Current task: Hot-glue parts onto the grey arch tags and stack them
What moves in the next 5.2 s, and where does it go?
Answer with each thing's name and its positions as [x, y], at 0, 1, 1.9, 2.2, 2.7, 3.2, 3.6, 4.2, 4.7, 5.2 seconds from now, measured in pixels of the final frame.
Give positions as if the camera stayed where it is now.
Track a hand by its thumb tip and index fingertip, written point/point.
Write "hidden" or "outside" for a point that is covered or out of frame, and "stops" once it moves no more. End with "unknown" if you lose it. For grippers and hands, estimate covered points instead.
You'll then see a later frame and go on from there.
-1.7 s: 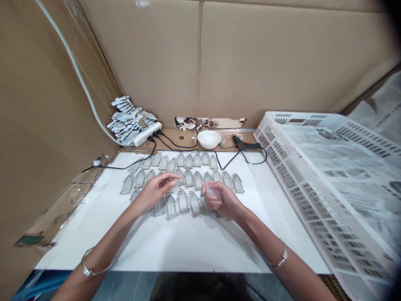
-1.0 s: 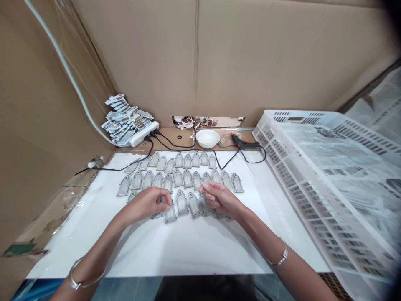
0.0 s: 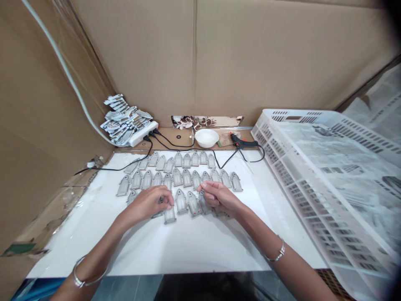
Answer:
left hand: [171, 205]/[171, 207] [163, 195]/[162, 195] [159, 202]/[156, 204] [174, 200]/[173, 195] [182, 198]/[182, 197] [145, 200]/[143, 201] [145, 198]/[143, 199] [157, 198]/[155, 193] [192, 200]/[194, 197] [141, 189]/[144, 187]
right hand: [202, 184]/[199, 192] [195, 195]/[196, 207] [197, 190]/[202, 204] [192, 193]/[202, 210] [191, 196]/[195, 218] [195, 193]/[196, 206] [195, 192]/[200, 208] [192, 193]/[203, 211] [198, 187]/[198, 212] [196, 195]/[192, 202]

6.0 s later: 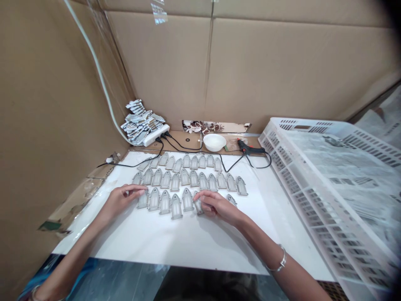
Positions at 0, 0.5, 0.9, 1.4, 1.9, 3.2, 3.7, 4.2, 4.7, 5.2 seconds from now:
black hot glue gun with orange nozzle: [248, 149] [248, 149] [248, 149] [248, 149] [248, 148] hidden [273, 121] [272, 112] [265, 116] [263, 120]
cardboard scrap with green edge: [232, 145] [232, 145] [232, 145] [232, 145] [232, 145] [240, 139] [236, 118] [232, 119] [229, 123] [232, 126]
left hand: [146, 191]/[146, 190] [148, 195]/[147, 193] [146, 192]/[147, 187] [177, 223]/[179, 209] [190, 231]/[190, 204] [241, 134]/[241, 139] [222, 123]/[226, 126] [219, 132]/[220, 129] [219, 129]/[221, 123] [221, 131]/[225, 123]
right hand: [200, 198]/[196, 202] [201, 194]/[197, 199] [216, 136]/[212, 139] [252, 140]/[249, 140] [253, 150]/[248, 145] unknown

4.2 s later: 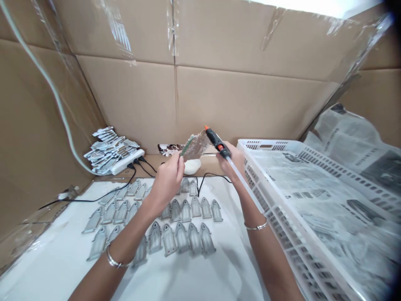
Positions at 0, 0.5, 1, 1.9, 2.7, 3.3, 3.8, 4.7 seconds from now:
black hot glue gun with orange nozzle: [217, 143] [209, 146] [210, 150] [208, 151] [207, 153] [206, 153] [206, 155] [215, 148]
cardboard scrap with green edge: [195, 146] [192, 150] [193, 153] [192, 154] [191, 159] [192, 161] [191, 162] [195, 166]
right hand: [219, 154]/[215, 148] [215, 155]/[211, 148] [214, 158]/[213, 154] [214, 161]/[212, 159] [211, 161]/[209, 155] [211, 162]/[210, 160] [211, 163]/[211, 163] [223, 162]/[215, 158]

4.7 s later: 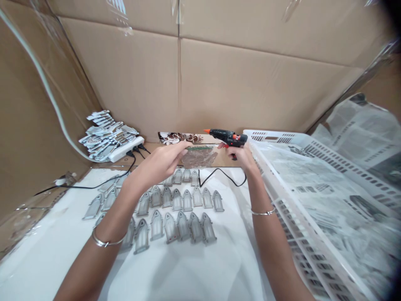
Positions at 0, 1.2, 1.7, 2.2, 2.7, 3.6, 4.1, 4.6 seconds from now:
black hot glue gun with orange nozzle: [227, 137] [270, 126] [251, 136] [226, 158] [231, 155] [230, 159] [228, 138] [207, 149]
cardboard scrap with green edge: [200, 156] [221, 159] [217, 165] stops
grey arch tag: [187, 200] [187, 200] [187, 200] [187, 200] [187, 200] [189, 199] [183, 158] [173, 138]
left hand: [185, 152]/[193, 148] [206, 163]/[209, 163] [214, 163]/[210, 166] [179, 201]/[180, 199] [188, 197]/[185, 195] [195, 199]/[184, 198] [188, 151]/[179, 155] [179, 144]/[174, 135]
right hand: [229, 153]/[220, 148] [258, 143]/[255, 139] [250, 147]/[248, 148] [229, 170]/[231, 171] [235, 166]/[235, 166] [232, 170]/[233, 169] [228, 144]/[229, 148] [207, 153]/[211, 158]

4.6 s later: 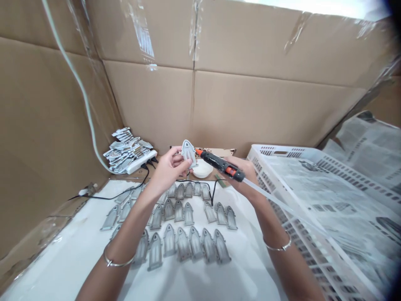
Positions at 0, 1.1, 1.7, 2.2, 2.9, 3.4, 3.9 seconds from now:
black hot glue gun with orange nozzle: [221, 165] [217, 169] [217, 170] [235, 166] [229, 157] [219, 167] [218, 169]
grey arch tag: [189, 154] [193, 156] [193, 156] [192, 156] [191, 164] [195, 165] [196, 165]
left hand: [196, 160]/[191, 151] [199, 161]/[197, 156] [199, 161]/[197, 156] [196, 162]/[194, 162] stops
right hand: [221, 168]/[224, 173] [222, 168]/[225, 176] [223, 167]/[227, 177] [235, 172]/[238, 171] [228, 163]/[234, 168] [228, 170]/[226, 174] [222, 168]/[226, 175]

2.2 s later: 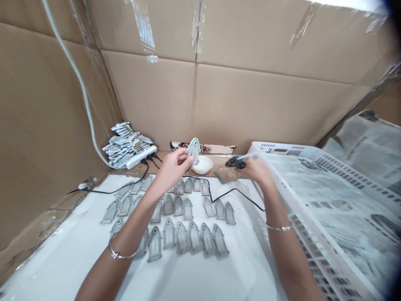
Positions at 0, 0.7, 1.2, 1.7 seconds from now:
black hot glue gun with orange nozzle: [236, 163] [230, 153] [220, 163] [219, 165]
grey arch tag: [194, 151] [192, 159] [197, 160] [197, 159]
right hand: [235, 168]/[238, 168] [229, 159]/[234, 165] [229, 166]/[226, 170] [223, 164]/[227, 171]

